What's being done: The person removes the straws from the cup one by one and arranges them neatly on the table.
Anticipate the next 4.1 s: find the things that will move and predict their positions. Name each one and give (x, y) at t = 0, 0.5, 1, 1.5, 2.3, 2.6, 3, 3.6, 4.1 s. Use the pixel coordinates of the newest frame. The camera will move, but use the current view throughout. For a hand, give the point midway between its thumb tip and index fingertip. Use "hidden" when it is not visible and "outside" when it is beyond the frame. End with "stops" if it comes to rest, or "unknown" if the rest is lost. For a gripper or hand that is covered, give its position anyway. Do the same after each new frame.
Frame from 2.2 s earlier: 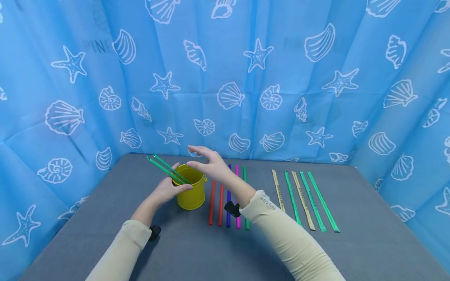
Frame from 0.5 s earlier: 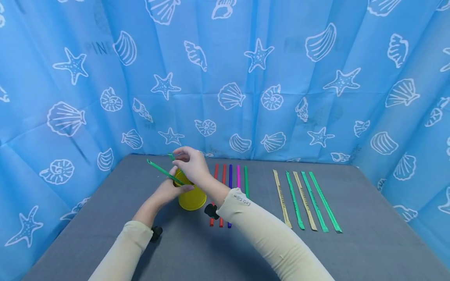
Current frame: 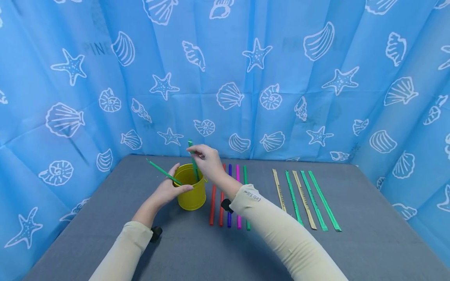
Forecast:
green paper-wrapped straw: (195, 166) (198, 164) (217, 144) (250, 156) (287, 168) (298, 167) (314, 171) (333, 180) (337, 190)
right hand: (193, 154) (200, 151) (230, 126) (260, 134) (291, 152) (302, 152) (318, 156) (335, 165) (335, 175)

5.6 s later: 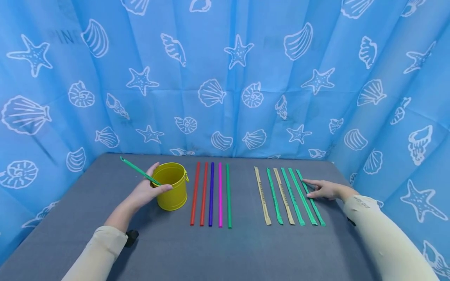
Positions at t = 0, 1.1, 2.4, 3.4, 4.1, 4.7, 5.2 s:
right hand: (310, 189) (312, 187) (303, 168) (243, 155) (193, 158) (153, 165) (139, 167)

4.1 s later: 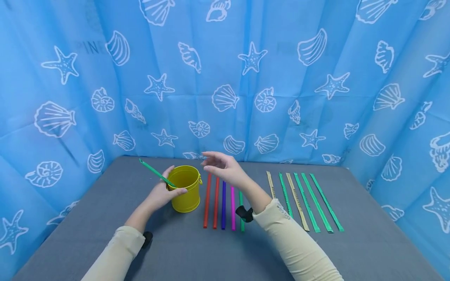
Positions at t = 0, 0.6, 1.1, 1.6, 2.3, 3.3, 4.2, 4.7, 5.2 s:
green paper-wrapped straw: (163, 178) (163, 178) (163, 178) (170, 179) (196, 155) (234, 156) (270, 158) (292, 162) (305, 166)
right hand: (208, 161) (170, 167) (156, 168) (162, 172) (202, 144) (239, 135) (274, 145) (295, 148) (308, 152)

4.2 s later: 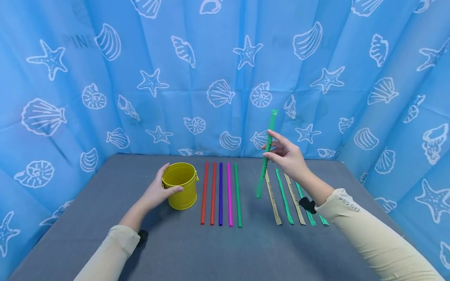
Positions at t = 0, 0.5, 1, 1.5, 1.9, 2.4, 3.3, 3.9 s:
green paper-wrapped straw: (266, 154) (288, 157) (301, 161) (313, 166) (321, 168) (329, 179) (332, 195) (331, 197)
right hand: (270, 141) (291, 144) (303, 147) (314, 151) (325, 152) (328, 164) (327, 182) (328, 184)

